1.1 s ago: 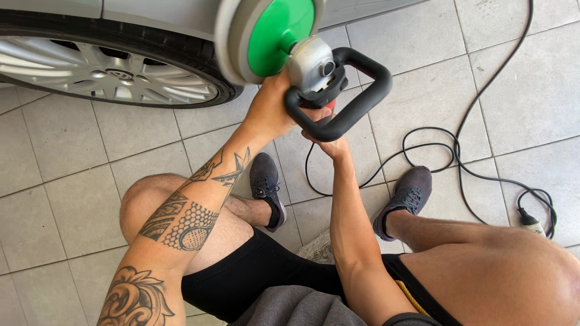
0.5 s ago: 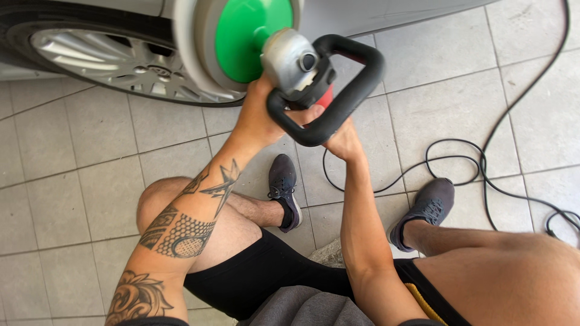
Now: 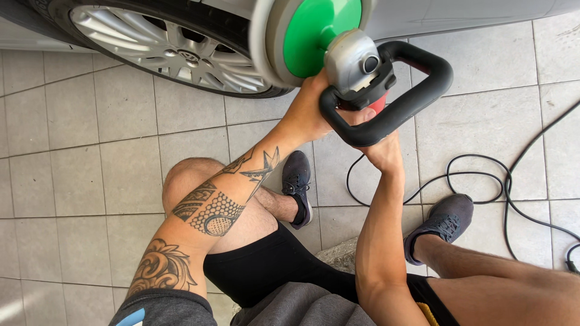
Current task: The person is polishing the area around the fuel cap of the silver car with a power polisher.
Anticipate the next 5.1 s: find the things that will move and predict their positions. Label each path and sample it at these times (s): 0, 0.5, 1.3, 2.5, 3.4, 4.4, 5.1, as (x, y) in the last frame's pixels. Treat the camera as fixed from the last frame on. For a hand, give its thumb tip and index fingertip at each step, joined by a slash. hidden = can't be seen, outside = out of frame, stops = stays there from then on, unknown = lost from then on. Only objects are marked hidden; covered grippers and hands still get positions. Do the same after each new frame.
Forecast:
power polisher with green pad: (352, 68) (258, 60) (257, 60) (275, 65) (451, 29) outside (383, 57)
left hand: (370, 118)/(355, 86) (291, 105)/(291, 87) (241, 75)/(270, 80) (304, 111)/(291, 68) (478, 87)/(481, 46) (572, 114)/outside (401, 116)/(399, 65)
right hand: (350, 136)/(357, 134) (317, 144)/(326, 137) (314, 146)/(320, 139) (314, 153)/(323, 146) (401, 142)/(427, 150) (430, 136)/(446, 128) (363, 147)/(372, 141)

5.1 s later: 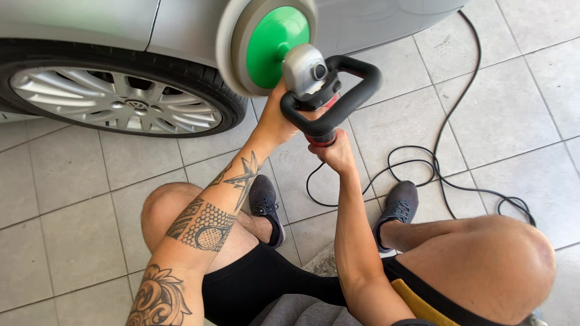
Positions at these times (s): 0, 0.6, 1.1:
power polisher with green pad: (306, 77) (271, 92) (334, 115)
left hand: (329, 115)/(317, 79) (287, 137)/(257, 91) (311, 225)/(313, 156)
right hand: (312, 154)/(318, 148) (291, 188)/(292, 184) (317, 225)/(305, 190)

